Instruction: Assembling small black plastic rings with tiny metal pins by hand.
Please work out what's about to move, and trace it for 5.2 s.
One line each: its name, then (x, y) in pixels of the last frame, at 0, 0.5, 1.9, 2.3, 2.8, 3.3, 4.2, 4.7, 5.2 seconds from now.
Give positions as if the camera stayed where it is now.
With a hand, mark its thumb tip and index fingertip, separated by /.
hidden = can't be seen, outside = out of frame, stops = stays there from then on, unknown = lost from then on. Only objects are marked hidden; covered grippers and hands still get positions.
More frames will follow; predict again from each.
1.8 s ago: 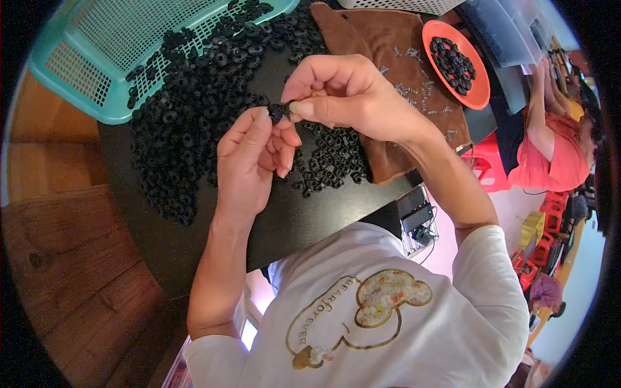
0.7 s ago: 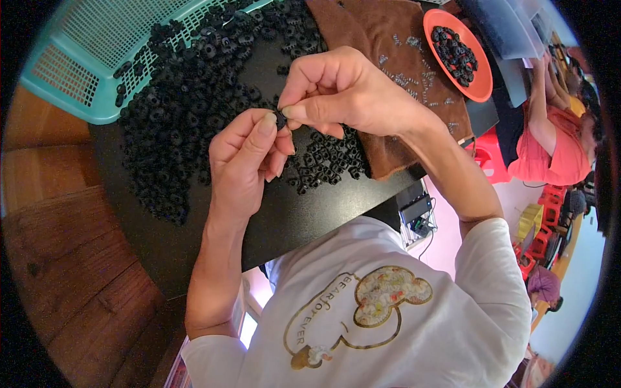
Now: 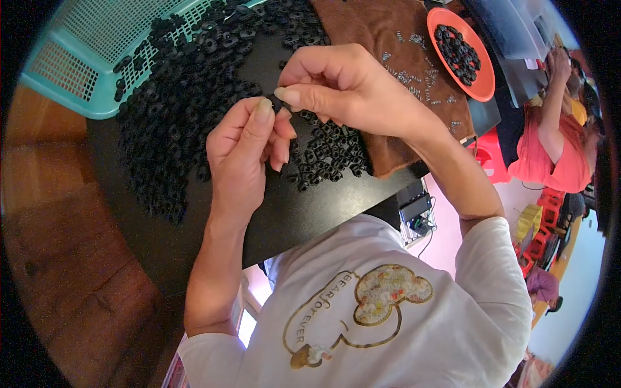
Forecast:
black plastic ring: (277, 105) (287, 109) (449, 41) hidden hidden hidden hidden hidden hidden
black plastic ring: hidden hidden hidden hidden hidden hidden (267, 106) (265, 114) (273, 120)
left hand: (264, 106)/(286, 114) (274, 115)/(296, 120) (265, 108)/(292, 112) (241, 101)/(268, 105) (252, 103)/(275, 113) (234, 95)/(261, 106) (242, 104)/(275, 106) (241, 99)/(277, 106) (233, 104)/(274, 102)
right hand: (288, 101)/(295, 101) (289, 136)/(318, 107) (444, 58)/(452, 44) (461, 55)/(458, 42) (285, 30)/(286, 22) (271, 69)/(271, 58) (285, 123)/(285, 103) (292, 136)/(288, 114) (277, 143)/(276, 113)

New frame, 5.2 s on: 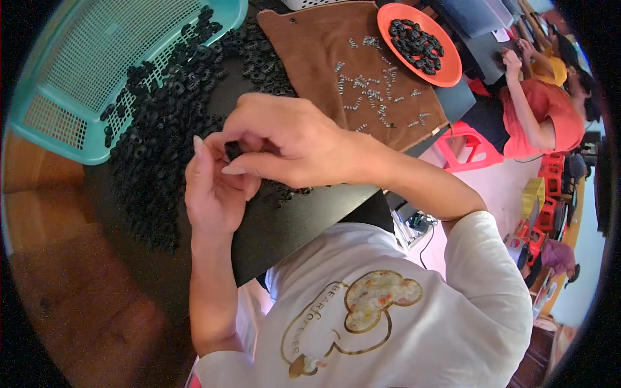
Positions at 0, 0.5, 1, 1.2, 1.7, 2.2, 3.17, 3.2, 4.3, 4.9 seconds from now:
black plastic ring: (233, 150) (231, 145) (231, 145) (229, 144) (222, 143) (225, 142) (193, 135) (194, 135) (185, 136) (183, 136)
tiny metal spring: hidden hidden hidden hidden (288, 99) (219, 137) hidden hidden hidden hidden
left hand: (200, 141)/(234, 133) (209, 141)/(235, 136) (214, 142)/(234, 142) (213, 142)/(233, 143) (206, 140)/(226, 140) (209, 141)/(229, 141) (181, 136)/(199, 139) (180, 136)/(199, 140) (171, 136)/(190, 142) (169, 137)/(189, 141)
right hand: (237, 170)/(231, 144) (246, 155)/(237, 137) (387, 83)/(376, 72) (386, 84)/(374, 71) (296, 107)/(296, 96) (231, 135)/(235, 133) (246, 81)/(240, 74) (250, 81)/(244, 74) (254, 88)/(250, 85) (241, 108)/(234, 106)

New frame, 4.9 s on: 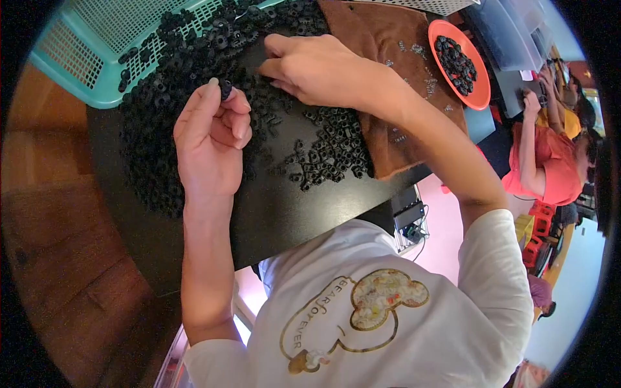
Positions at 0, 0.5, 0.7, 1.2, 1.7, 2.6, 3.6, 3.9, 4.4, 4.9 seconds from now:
left hand: (208, 87)/(230, 96) (207, 86)/(231, 94) (206, 85)/(231, 93) (210, 86)/(233, 96) (211, 85)/(235, 95) (213, 85)/(237, 95) (218, 88)/(241, 94) stops
right hand: (286, 79)/(279, 75) (296, 92)/(292, 87) (287, 87)/(278, 83) (308, 56)/(299, 53) (289, 76)/(287, 70) (309, 50)/(306, 40) (311, 84)/(308, 80) (297, 73)/(295, 68) (308, 94)/(304, 88) (300, 91)/(298, 80)

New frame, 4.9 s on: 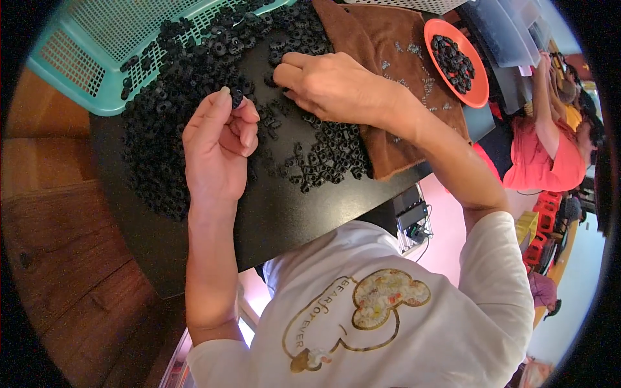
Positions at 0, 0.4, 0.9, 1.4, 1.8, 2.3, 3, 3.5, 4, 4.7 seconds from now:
black plastic ring: (236, 97) (240, 97) (253, 99) (267, 101) (271, 101) (277, 103) (280, 112) (284, 116) stops
small black plastic insert: hidden (287, 86) (283, 82) (285, 84) (285, 86) (285, 93) (287, 106) (289, 108) (289, 110) (302, 96)
left hand: (220, 94)/(240, 103) (222, 94)/(243, 102) (236, 96)/(255, 102) (250, 98)/(269, 103) (255, 101)/(273, 100) (261, 103)/(279, 103) (267, 109)/(276, 113) (271, 113)/(280, 116) (271, 115)/(280, 116) unknown
right hand: (298, 94)/(295, 84) (295, 95)/(293, 84) (292, 84)/(294, 84) (296, 86)/(296, 86) (297, 86)/(292, 86) (297, 91)/(298, 95) (300, 104)/(302, 107) (305, 110)/(306, 113) (302, 111)/(305, 116) (316, 98)/(314, 98)

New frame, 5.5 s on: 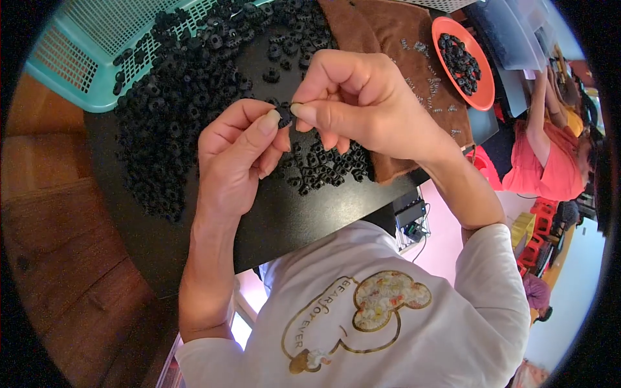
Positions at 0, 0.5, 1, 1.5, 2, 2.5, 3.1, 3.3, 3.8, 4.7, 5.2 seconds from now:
black plastic ring: (283, 116) (283, 119) (292, 121) (281, 111) (304, 129) (293, 118) (436, 54) (481, 53) hidden hidden hidden
left hand: (268, 115)/(280, 119) (270, 118)/(280, 119) (281, 124)/(287, 123) (268, 115)/(283, 114) (291, 127)/(306, 138) (281, 122)/(301, 130) (257, 113)/(284, 121) (256, 110)/(281, 117) (243, 109)/(263, 113) (304, 131)/(302, 138) (298, 128)/(294, 133)
right hand: (305, 114)/(312, 117) (301, 114)/(307, 117) (307, 114)/(309, 118) (297, 109)/(309, 112) (303, 152)/(327, 121) (298, 145)/(324, 113) (427, 74)/(438, 60) (477, 59)/(479, 48) (442, 57)/(438, 44) (292, 42)/(278, 35) (371, 34)/(359, 20)

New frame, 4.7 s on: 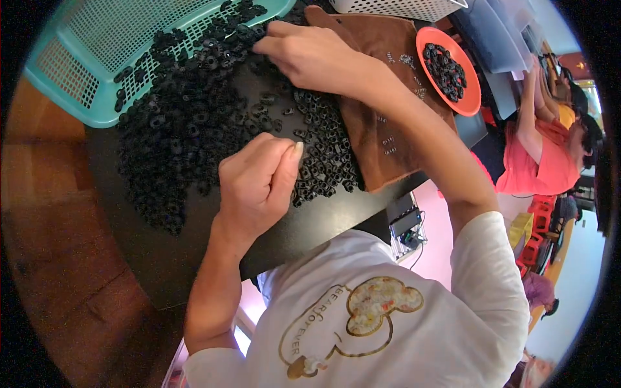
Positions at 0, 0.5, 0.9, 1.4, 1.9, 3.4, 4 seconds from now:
black plastic ring: hidden hidden hidden hidden (267, 93) (265, 135) (264, 139)
left hand: (293, 146)/(292, 153) (289, 143)/(285, 148) (290, 148)/(288, 152) (231, 120)/(250, 127) (230, 114)/(248, 115) (245, 128)/(269, 135) (246, 129)/(267, 135)
right hand: (282, 63)/(268, 56) (353, 52)/(342, 39) (390, 78)/(386, 69) (281, 74)/(280, 68) (280, 104)/(280, 82) (366, 104)/(366, 91) (409, 61)/(408, 55)

